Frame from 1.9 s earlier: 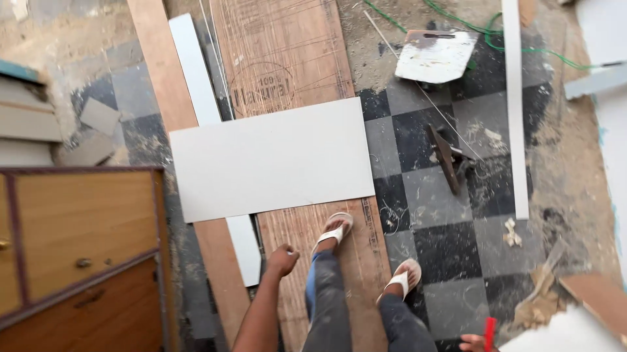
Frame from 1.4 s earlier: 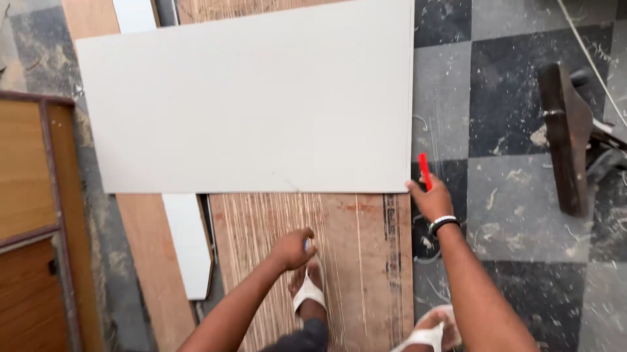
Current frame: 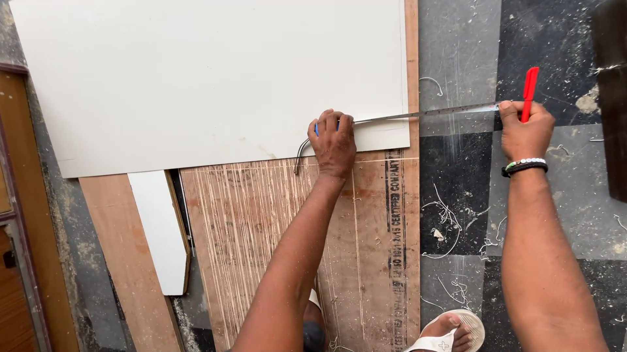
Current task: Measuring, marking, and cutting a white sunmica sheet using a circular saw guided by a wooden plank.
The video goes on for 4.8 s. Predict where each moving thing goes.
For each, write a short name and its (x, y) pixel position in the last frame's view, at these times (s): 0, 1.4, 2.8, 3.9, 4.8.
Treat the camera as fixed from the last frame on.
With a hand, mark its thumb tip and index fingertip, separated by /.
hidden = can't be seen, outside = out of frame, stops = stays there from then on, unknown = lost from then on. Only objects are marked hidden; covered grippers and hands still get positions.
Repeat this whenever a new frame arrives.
red pen: (529, 94) (547, 87) (456, 123) (449, 119) (518, 203)
blue tape measure: (319, 129) (335, 119) (337, 116) (336, 116) (359, 85)
left hand: (348, 124)/(349, 119) (352, 110)/(350, 108) (355, 109)/(352, 107) (356, 110)/(353, 106) (369, 81)/(368, 83)
right hand: (502, 103)/(508, 108) (512, 96)/(520, 93) (421, 112)/(429, 110) (418, 109)/(421, 110) (483, 195)/(484, 196)

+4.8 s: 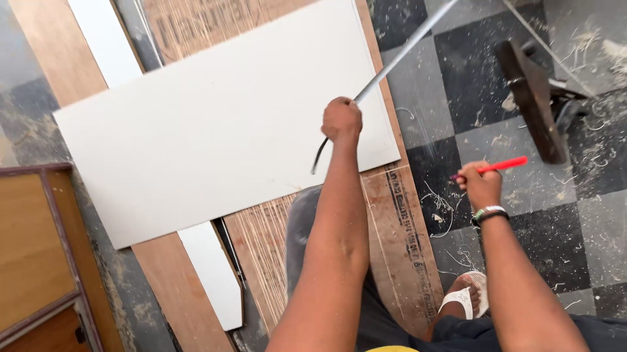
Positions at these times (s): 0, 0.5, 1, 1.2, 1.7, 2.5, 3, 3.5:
red pen: (492, 167) (432, 137) (423, 87) (416, 37) (385, 41) (393, 8) (395, 4) (388, 6)
blue tape measure: (345, 108) (287, 80) outside outside outside outside stops
left hand: (352, 102)/(351, 104) (296, 80)/(296, 82) (304, 22)/(303, 19) (307, 22)/(306, 17) (306, 26)/(306, 20) stops
right hand: (464, 169)/(465, 169) (407, 138)/(407, 138) (402, 93)/(401, 91) (393, 45)/(394, 42) (360, 41)/(361, 39) (368, 8)/(370, 3) (371, 7)/(373, 1) (364, 8)/(365, 2)

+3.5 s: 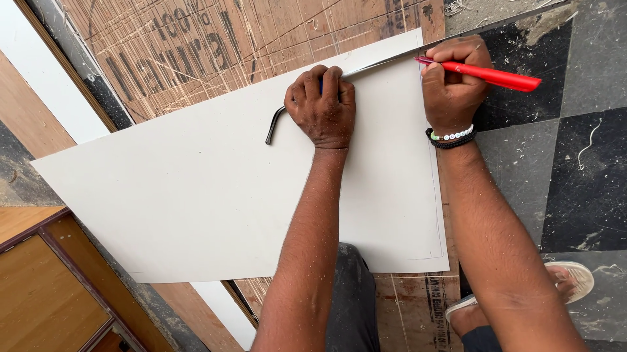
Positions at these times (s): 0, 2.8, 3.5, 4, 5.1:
white sunmica sheet: (255, 180) (255, 180) (186, 166) (230, 162) (313, 133)
blue tape measure: (320, 83) outside stops
wooden plank with one white face: (73, 112) (215, 275) (183, 271) (134, 347) (147, 267)
left hand: (335, 78)/(336, 71) (241, 297)/(200, 299) (218, 299)/(179, 305) outside (271, 333)/(242, 333)

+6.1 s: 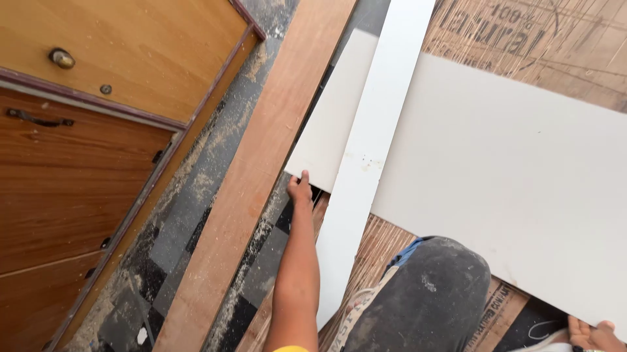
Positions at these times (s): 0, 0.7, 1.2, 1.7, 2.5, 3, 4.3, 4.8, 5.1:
white sunmica sheet: (490, 166) (402, 137) stops
wooden plank with one white face: (377, 127) (385, 138) (399, 113) (475, 130) (501, 148) (525, 175) (568, 216) (559, 205) (561, 210)
left hand: (305, 170)/(306, 169) (339, 225)/(325, 222) (356, 199)/(346, 196) (461, 179)/(437, 181) (458, 159)/(500, 179) (504, 222)/(488, 215) (549, 220)/(543, 173) (574, 210)/(559, 159) (576, 216)/(566, 164)
right hand: outside/(618, 309) (473, 264)/(459, 266) (414, 249)/(414, 248) (466, 268)/(450, 273) (494, 278)/(487, 282) (472, 306)/(470, 317) (466, 311)/(528, 330) (466, 313)/(528, 331) (465, 310)/(523, 332)

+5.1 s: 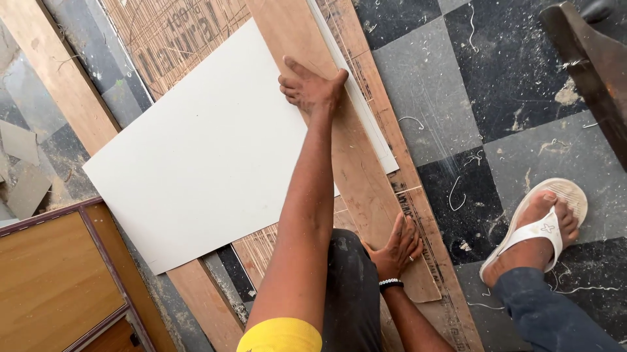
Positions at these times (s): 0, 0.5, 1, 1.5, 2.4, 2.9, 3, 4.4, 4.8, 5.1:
wooden plank with one white face: (321, 98) (321, 101) (319, 102) (311, 103) (321, 104) (320, 100) (321, 100) (286, 11) (302, 12) (313, 32)
left hand: (343, 78)/(283, 61) (339, 72)/(277, 59) (342, 74)/(279, 59) (334, 77)/(270, 69) (338, 71)/(280, 62) (336, 70)/(279, 60) (336, 70)/(279, 61) (330, 65)/(289, 52) (339, 63)/(299, 43) (340, 62)/(301, 43)
right hand: (359, 240)/(404, 212) (363, 240)/(405, 209) (359, 238)/(402, 213) (359, 241)/(401, 213) (356, 239)/(402, 214) (360, 240)/(401, 209) (361, 241)/(402, 209) outside unknown

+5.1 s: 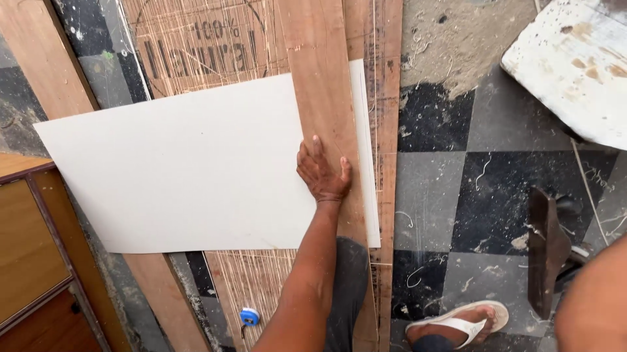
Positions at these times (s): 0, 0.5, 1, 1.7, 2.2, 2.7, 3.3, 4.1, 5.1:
wooden plank with one white face: (328, 127) (331, 161) (330, 166) (328, 163) (327, 159) (327, 156) (325, 159) (329, 163) (329, 151)
green circular saw with a board base: (564, 107) (464, 213) (429, 289) (417, 282) (410, 269) (410, 250) (409, 227) (409, 192) (403, 141)
left hand: (343, 159)/(315, 136) (331, 158)/(311, 138) (329, 158)/(309, 138) (320, 156)/(309, 137) (319, 158)/(309, 138) (319, 158)/(308, 139) (321, 158)/(309, 138) stops

